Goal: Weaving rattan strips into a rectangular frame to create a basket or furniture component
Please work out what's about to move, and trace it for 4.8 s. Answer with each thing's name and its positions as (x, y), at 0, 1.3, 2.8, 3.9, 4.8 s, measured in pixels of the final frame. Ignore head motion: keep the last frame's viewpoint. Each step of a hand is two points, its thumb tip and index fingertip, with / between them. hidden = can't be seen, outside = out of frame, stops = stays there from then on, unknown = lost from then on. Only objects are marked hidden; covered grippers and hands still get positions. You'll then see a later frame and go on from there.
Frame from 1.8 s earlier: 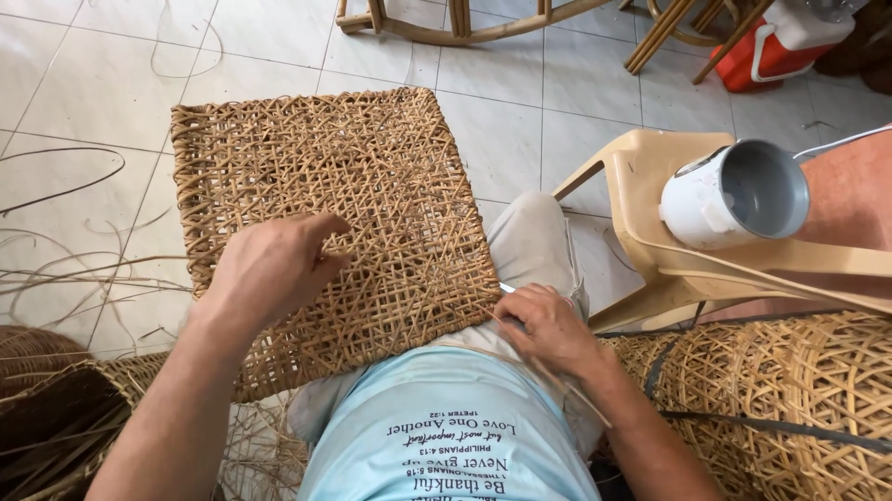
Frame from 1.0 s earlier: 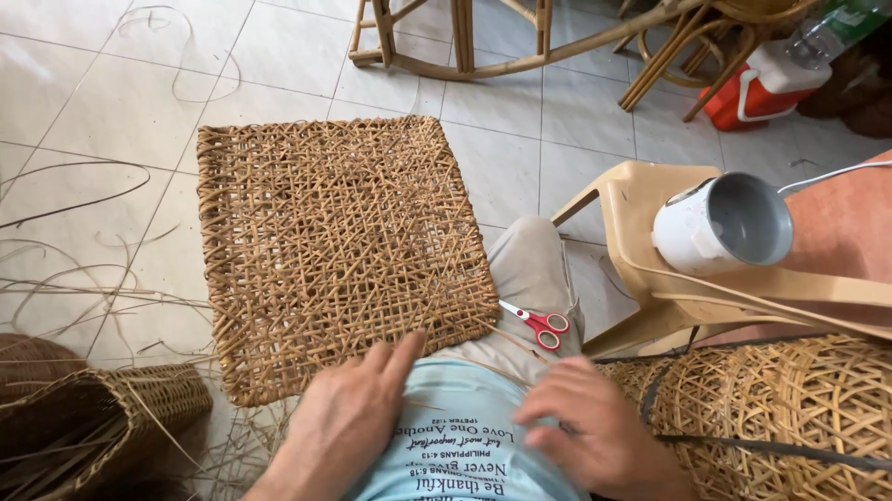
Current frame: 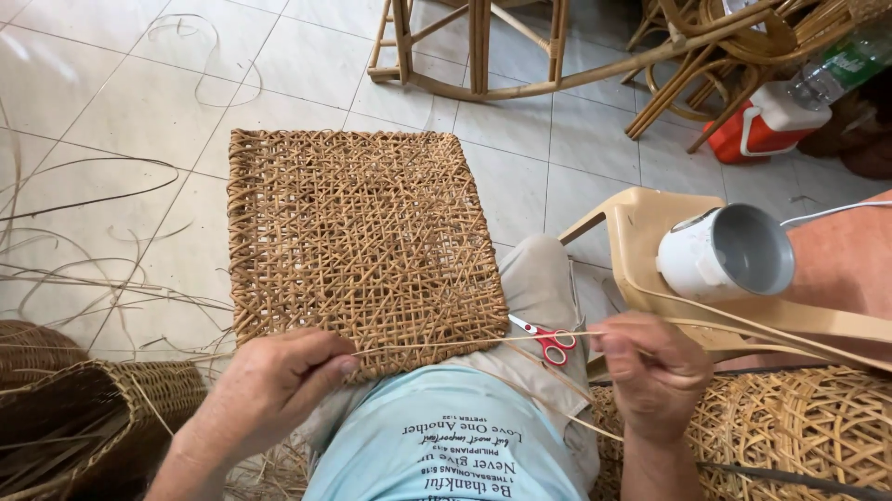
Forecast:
long thin rattan strip: (474, 341) (627, 259) (435, 364) (527, 299) (531, 298)
left hand: (355, 366)/(356, 367) (275, 247)/(200, 200) (426, 391)/(437, 376) (435, 412)/(437, 387) (433, 399)/(435, 375)
right hand: (606, 340)/(602, 342) (635, 256)/(627, 251) (450, 371)/(443, 372) (433, 395)/(446, 392) (432, 383)/(451, 386)

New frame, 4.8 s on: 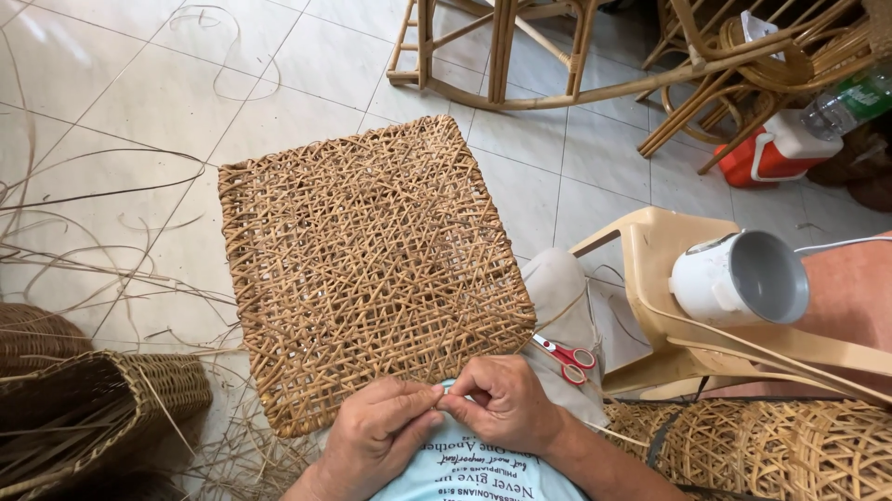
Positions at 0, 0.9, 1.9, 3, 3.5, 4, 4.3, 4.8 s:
long thin rattan strip: (546, 320) (493, 323) (576, 334) (563, 315) (561, 303) stops
left hand: (440, 419)/(443, 394) (381, 375)/(391, 362) (281, 308)/(235, 266) (273, 320)/(231, 291) (282, 322)/(252, 280) (390, 372)/(387, 328) (389, 372)/(388, 334) (388, 372)/(389, 337)
right hand: (439, 401)/(459, 405) (457, 422)/(461, 401) (476, 322)/(463, 315) (460, 307)/(447, 302) (459, 296)/(447, 296) (453, 296)/(441, 295) (456, 292)/(444, 292) (468, 292)/(455, 287)

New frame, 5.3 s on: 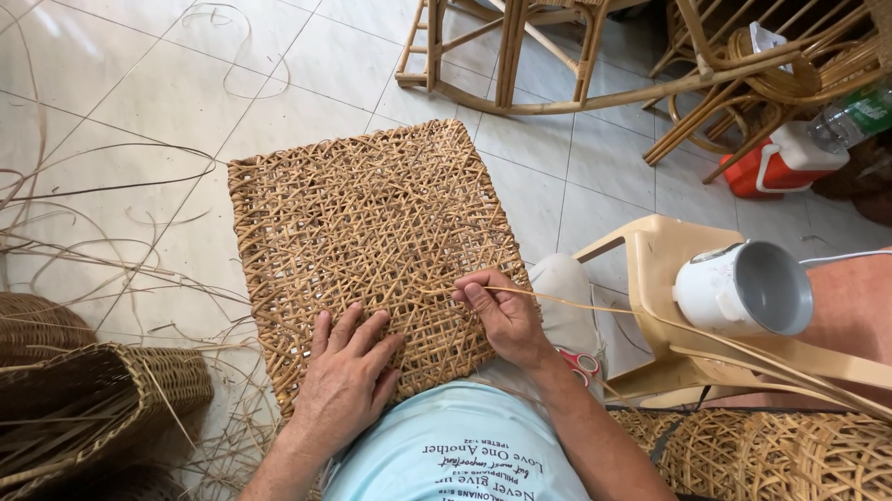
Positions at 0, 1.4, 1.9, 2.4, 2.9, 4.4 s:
long thin rattan strip: (571, 302) (571, 290) (534, 258) (507, 169) (499, 142) (542, 258)
left hand: (399, 370)/(402, 337) (397, 371)/(403, 338) (398, 370)/(403, 339) (397, 371)/(403, 339) (397, 370)/(403, 340) (355, 320)/(353, 278)
right hand: (469, 288)/(456, 285) (462, 281)/(450, 283) (431, 270)/(429, 284) (419, 257)/(420, 275) (422, 256)/(422, 272) (427, 286)/(417, 280)

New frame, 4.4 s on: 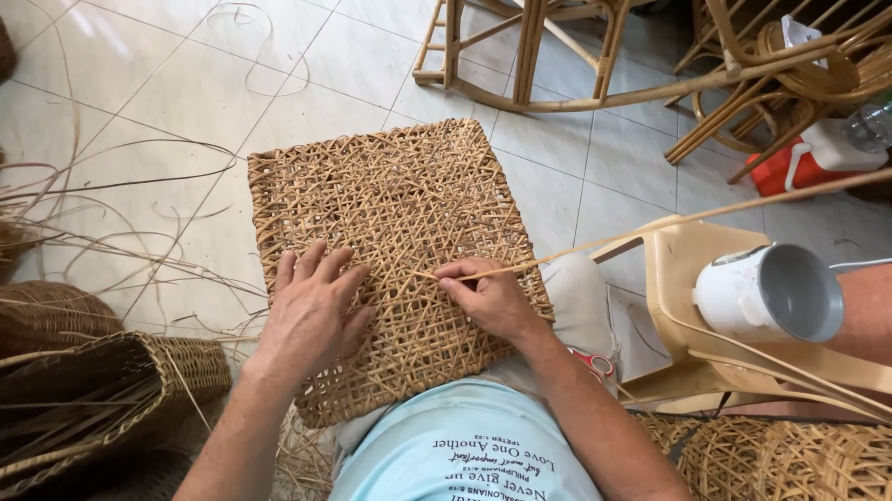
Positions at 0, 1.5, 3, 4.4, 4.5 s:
long thin rattan strip: (557, 256) (271, 230) (388, 266) (375, 257) (377, 257)
right hand: (441, 282)/(432, 276) (432, 287)/(424, 279) (441, 285)/(435, 282) (442, 254)/(430, 247) (442, 257)/(430, 249)

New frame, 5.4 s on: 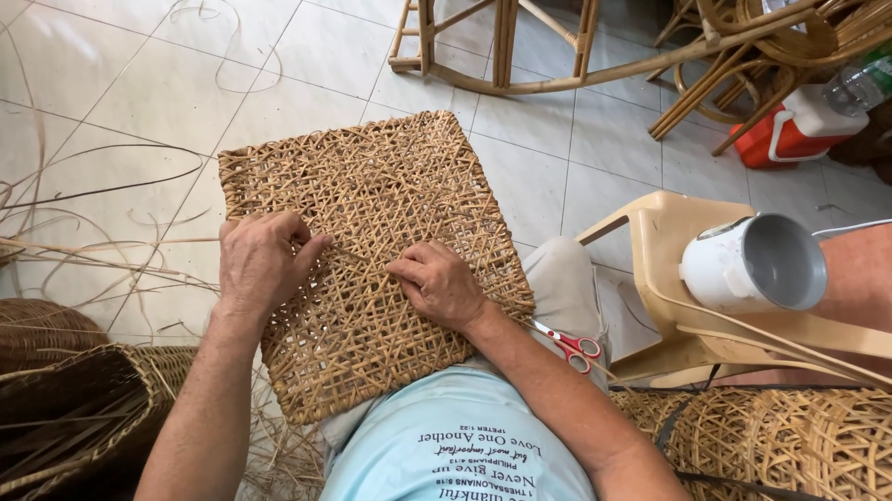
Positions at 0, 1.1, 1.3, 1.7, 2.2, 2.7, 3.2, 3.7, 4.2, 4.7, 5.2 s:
left hand: (326, 241)/(302, 245) (331, 243)/(317, 243) (330, 248)/(323, 244) (333, 249)/(326, 246) (337, 253)/(331, 250) (336, 254)/(332, 253) (338, 258)/(333, 254) (338, 261)/(327, 260) (333, 263)/(324, 262) stops

